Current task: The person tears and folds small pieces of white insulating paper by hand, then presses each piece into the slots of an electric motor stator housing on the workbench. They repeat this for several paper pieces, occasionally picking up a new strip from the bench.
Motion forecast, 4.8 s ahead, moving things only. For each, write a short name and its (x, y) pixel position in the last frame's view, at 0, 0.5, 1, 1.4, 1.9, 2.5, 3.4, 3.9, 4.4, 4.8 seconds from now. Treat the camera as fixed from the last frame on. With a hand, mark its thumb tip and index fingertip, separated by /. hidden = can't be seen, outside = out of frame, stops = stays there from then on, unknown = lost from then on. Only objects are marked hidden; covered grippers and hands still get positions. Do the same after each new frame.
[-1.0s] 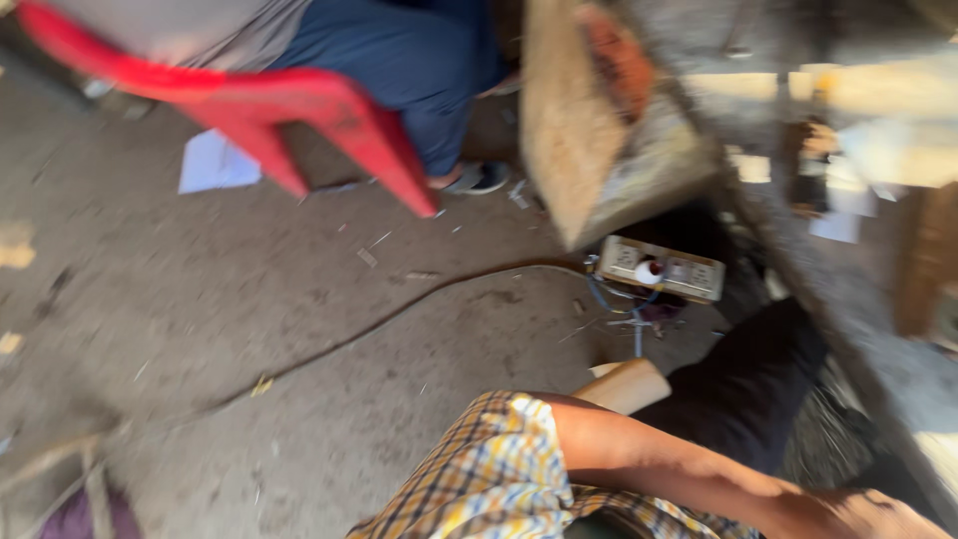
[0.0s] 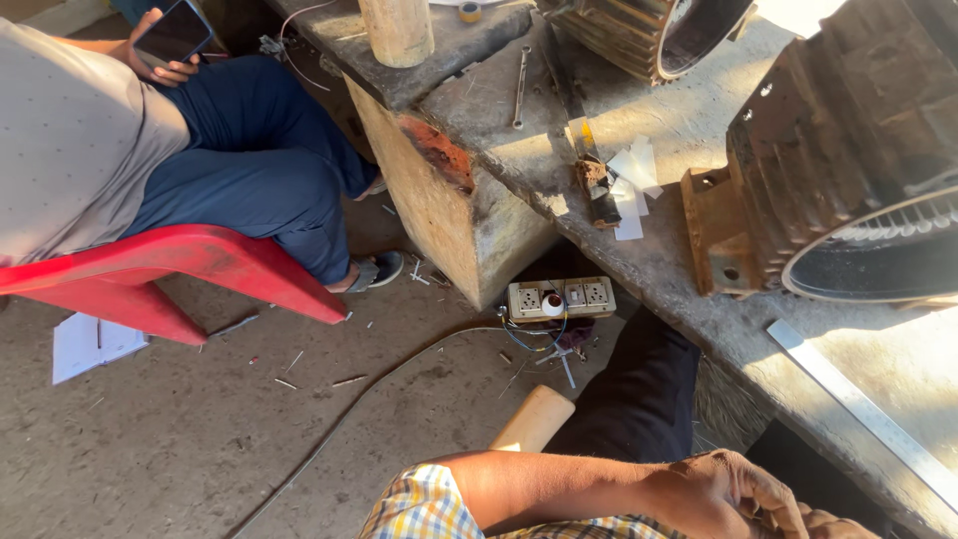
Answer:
small white insulating paper piece: hidden outside (767, 533) outside outside (745, 536) (735, 528) (751, 520) (758, 533) outside
left hand: outside outside (764, 515)/(758, 502) (773, 519)/(790, 499) (770, 516)/(777, 501) (765, 508)/(775, 494) (748, 503)/(752, 499) (763, 513)/(765, 506) (768, 532)/(774, 528) outside
right hand: (840, 503)/(817, 491) outside outside/(789, 518) outside/(824, 519) (769, 532)/(775, 524) (767, 526)/(771, 505) (762, 518)/(764, 507) (775, 527)/(768, 515) outside outside

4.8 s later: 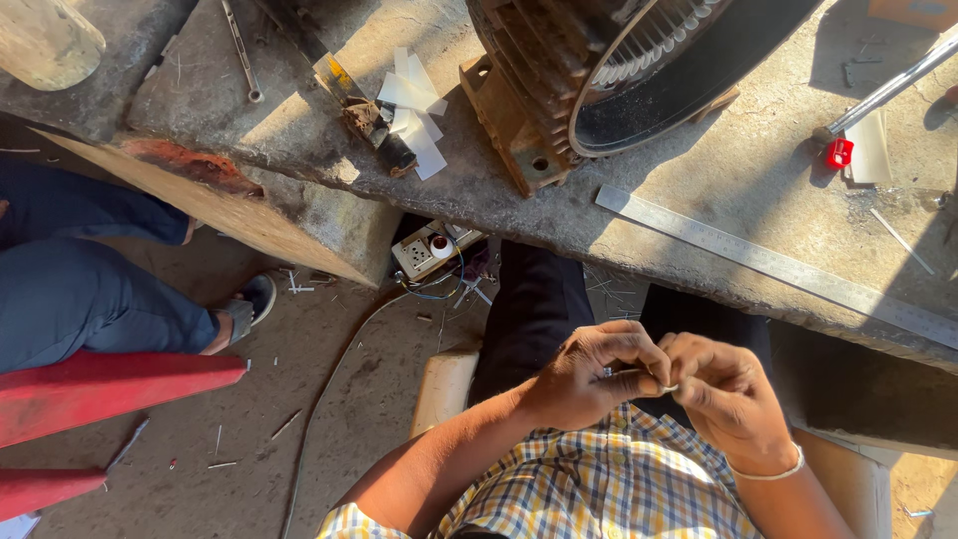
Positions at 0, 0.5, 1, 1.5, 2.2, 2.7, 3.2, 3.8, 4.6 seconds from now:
small white insulating paper piece: (668, 389) (664, 409) (611, 296) (575, 241) (595, 225) (602, 223) (597, 218) (598, 217) (583, 217)
long steel ruler: (790, 269) (790, 269) (790, 269) (815, 288) (827, 293) (831, 279) (838, 287) (854, 293) (847, 276)
left hand: (663, 393)/(667, 384) (656, 411)/(657, 399) (617, 319)/(624, 322) (606, 290)/(609, 259) (602, 270)/(632, 244) (601, 268)/(634, 243) (600, 254)/(602, 222) (599, 252)/(608, 217) (579, 256)/(597, 235)
right hand: (687, 389)/(680, 390) (681, 406)/(678, 403) (660, 327)/(663, 281) (633, 218)/(634, 202) (648, 238)/(630, 210) (654, 204)/(634, 178) (650, 240)/(631, 213) (651, 232)/(637, 212) (656, 197)/(650, 184)

